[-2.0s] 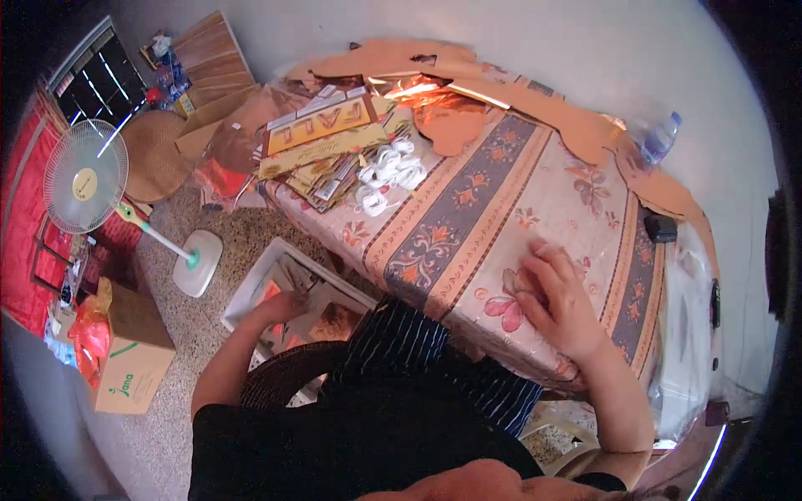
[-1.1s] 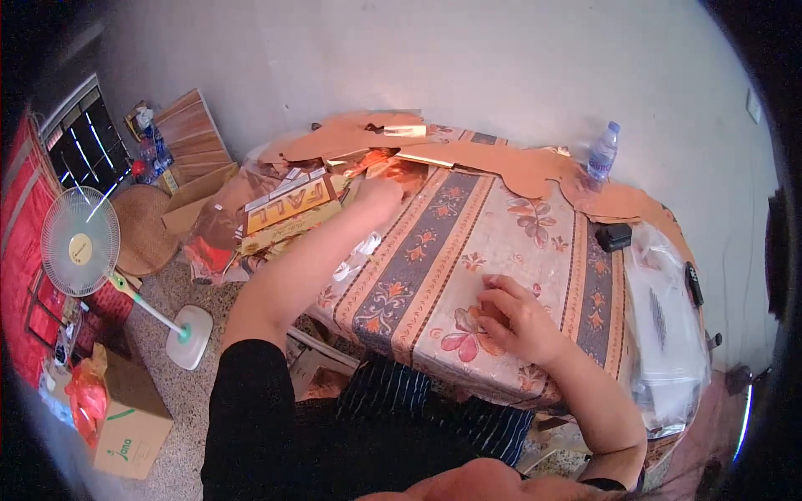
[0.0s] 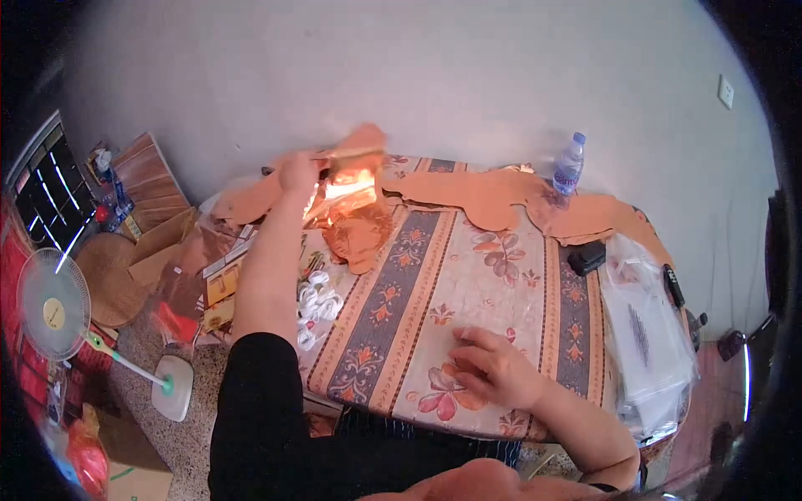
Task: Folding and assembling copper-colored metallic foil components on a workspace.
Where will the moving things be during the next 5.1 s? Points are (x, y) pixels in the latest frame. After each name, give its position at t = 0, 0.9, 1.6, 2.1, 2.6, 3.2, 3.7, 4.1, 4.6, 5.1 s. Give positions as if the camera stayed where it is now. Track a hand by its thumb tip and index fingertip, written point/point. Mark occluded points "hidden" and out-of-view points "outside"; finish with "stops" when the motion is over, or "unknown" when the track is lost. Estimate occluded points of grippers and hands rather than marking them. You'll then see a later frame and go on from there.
copper foil letter A balloon: (328, 169) (309, 200) (301, 198) (301, 192) (316, 171) (395, 201) (455, 252) (498, 282) (486, 305) (481, 327)
second copper foil letter A balloon: hidden hidden hidden hidden hidden (326, 197) (314, 189) (308, 189) (318, 190) (318, 190)
left hand: (315, 162)/(310, 163) (354, 253)/(348, 246) (359, 242)/(347, 236) (350, 211)/(343, 209) (395, 198)/(402, 191) (382, 261)/(381, 240) (347, 212)/(332, 182) (348, 186)/(336, 189) (405, 339)/(413, 274) (367, 313)/(380, 279)
right hand: (460, 378)/(457, 356) (463, 372)/(457, 351) (453, 370)/(446, 349) (367, 258)/(368, 232) (396, 217)/(387, 211) (467, 195)/(459, 197) (563, 279)/(554, 278) (580, 310)/(577, 319) (575, 314)/(567, 321) (567, 338)/(566, 342)

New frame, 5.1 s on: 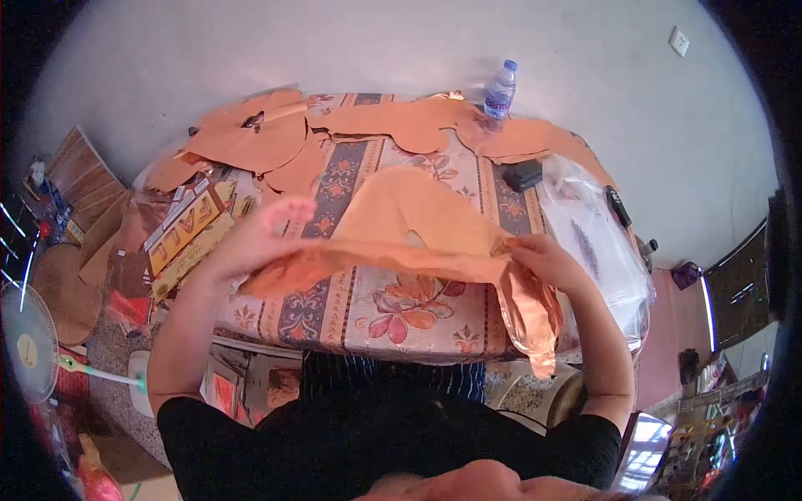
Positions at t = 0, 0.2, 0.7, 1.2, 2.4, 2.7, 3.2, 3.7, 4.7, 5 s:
copper foil letter A balloon: (420, 238) (405, 271) (401, 268) (411, 268) (409, 268) (409, 268) (409, 268) (409, 268) (395, 271) (404, 263)
small black case: (523, 174) (523, 174) (523, 174) (523, 174) (487, 190) stops
left hand: (307, 243)/(316, 208) (313, 283)/(314, 251) (371, 290)/(382, 237) (383, 269)/(387, 228) (378, 269)/(382, 225) (366, 246)/(371, 212) (301, 407)/(289, 402) (276, 428)/(264, 414) (287, 455)/(279, 449) (289, 460)/(282, 455)
right hand: (512, 251)/(512, 256) (515, 251)/(523, 241) (450, 263)/(444, 223) (475, 220)/(473, 207) (511, 193)/(498, 180) (508, 209)/(500, 189) (478, 260)/(471, 243) (492, 256)/(475, 221) (420, 238)/(408, 196) (420, 250)/(407, 206)

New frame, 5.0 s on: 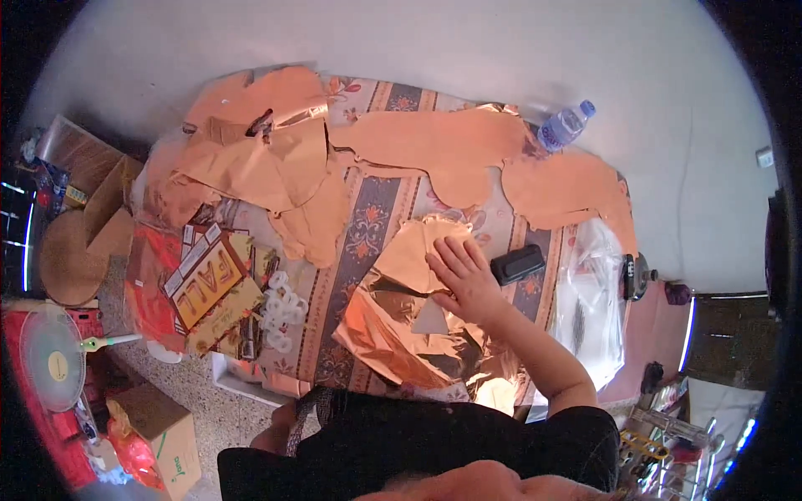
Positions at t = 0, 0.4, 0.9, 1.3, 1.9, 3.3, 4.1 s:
copper foil letter A balloon: (420, 313) (428, 305) (435, 278) (440, 264) (444, 273) (427, 307) (432, 312)
copper foil letter L balloon: (432, 142) (432, 142) (432, 142) (432, 142) (432, 142) (451, 139) (455, 138)
left hand: (300, 412)/(293, 407) (311, 425)/(306, 421) (326, 433)/(326, 429) (363, 329)/(364, 317) (421, 269)/(415, 255) (382, 360)/(389, 310) (383, 359)/(391, 311)
right hand: (436, 298)/(432, 254) (436, 294)/(432, 251) (431, 279)/(421, 249) (439, 268)/(436, 233) (414, 266)/(416, 224) (379, 173)/(382, 161) (393, 147)/(402, 149)

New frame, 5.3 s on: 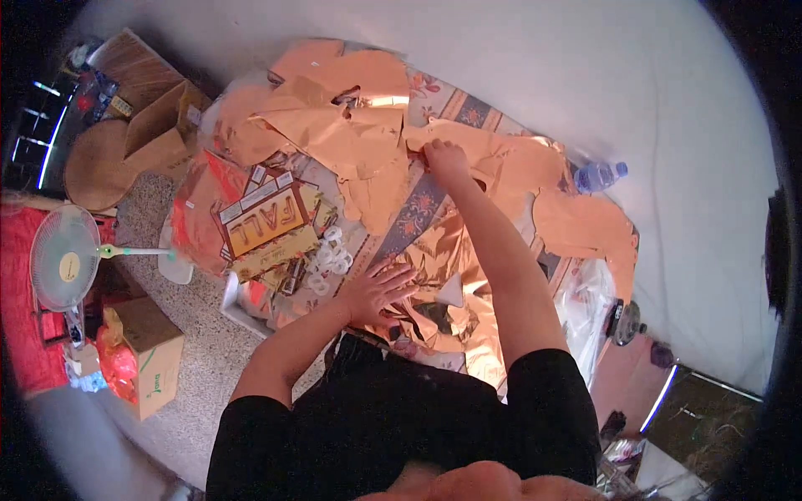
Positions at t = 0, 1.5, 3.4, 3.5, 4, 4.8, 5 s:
copper foil letter A balloon: (441, 301) (441, 301) (441, 301) (441, 301) (441, 301) (486, 326) (479, 321)
copper foil letter L balloon: (491, 160) (491, 167) (474, 267) (475, 257) (467, 262) (483, 261) (479, 262)
left hand: (400, 324)/(417, 285) (394, 322)/(411, 282) (399, 312)/(418, 278) (400, 313)/(418, 279) (380, 324)/(406, 286) (455, 271)/(473, 242) (450, 270)/(469, 239)
right hand: (428, 159)/(428, 152) (497, 116)/(494, 118) (441, 326)/(449, 292) (439, 303)/(452, 274) (421, 306)/(441, 277) (438, 306)/(454, 273) (428, 314)/(441, 280)

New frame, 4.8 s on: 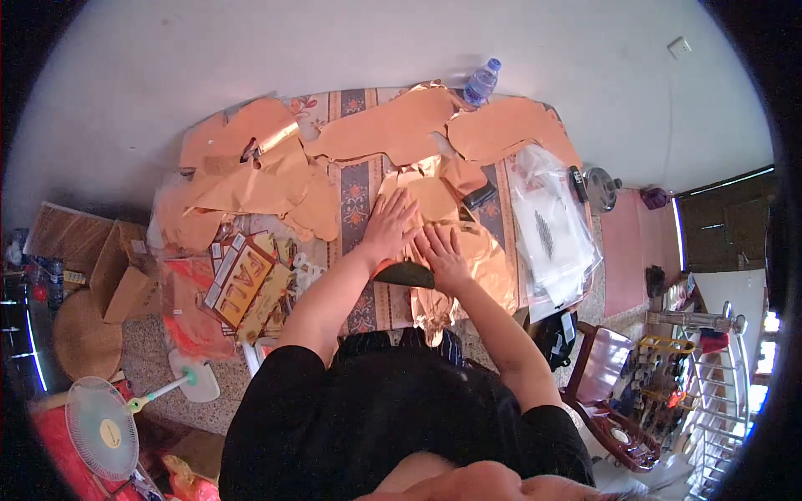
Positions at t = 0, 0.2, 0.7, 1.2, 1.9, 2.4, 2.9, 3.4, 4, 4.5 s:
copper foil letter A balloon: (470, 257) (460, 255) (456, 259) (455, 261) (451, 254) stops
copper foil letter L balloon: (436, 210) (433, 213) (424, 224) (418, 223) (432, 204) stops
black remote with white button pad: (578, 184) (578, 184) (578, 184) (578, 184) (578, 184) (578, 184) (578, 184) (578, 184) (570, 181) (499, 193)
left hand: (417, 232)/(416, 200) (413, 234)/(410, 199) (377, 311)/(388, 273) (376, 315)/(389, 274) (402, 245)/(404, 225) (397, 245)/(402, 219) (392, 248)/(396, 223) (389, 252)/(395, 226) (386, 251)/(392, 226) (393, 250)/(400, 222)
right hand: (424, 270)/(417, 234) (420, 281)/(411, 247) (403, 287)/(405, 253) (397, 288)/(399, 253) (395, 290)/(399, 254) (395, 290)/(402, 253) (455, 227)/(460, 203) (478, 165)/(483, 150) (568, 191)/(576, 183) (493, 211)/(488, 193)

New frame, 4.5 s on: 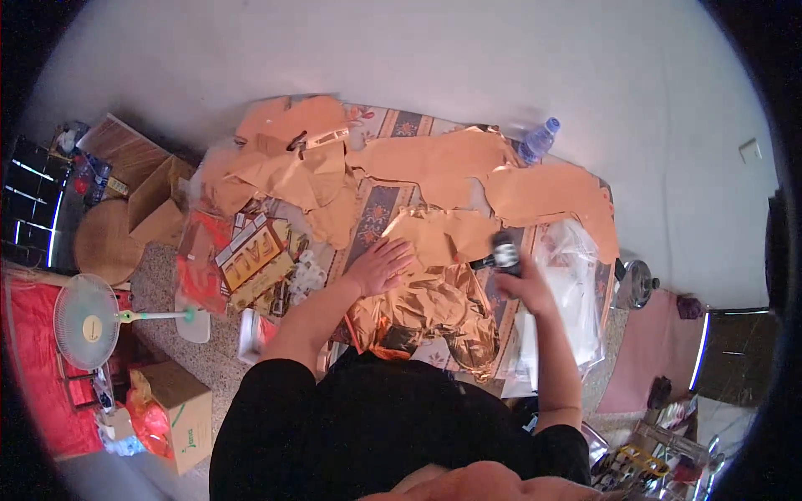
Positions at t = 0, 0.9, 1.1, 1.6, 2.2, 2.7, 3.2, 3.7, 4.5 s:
black remote with white button pad: (506, 259) (378, 286) (376, 295) (355, 319) (345, 329) (282, 310) (281, 307) (401, 274) (496, 269)
right hand: (498, 276)/(500, 256) (386, 284)/(372, 273) (382, 288)/(373, 292) (357, 311)/(351, 315) (343, 323)/(342, 328) (274, 306)/(286, 305) (276, 305)/(288, 306) (405, 268)/(397, 268) (500, 273)/(487, 259)

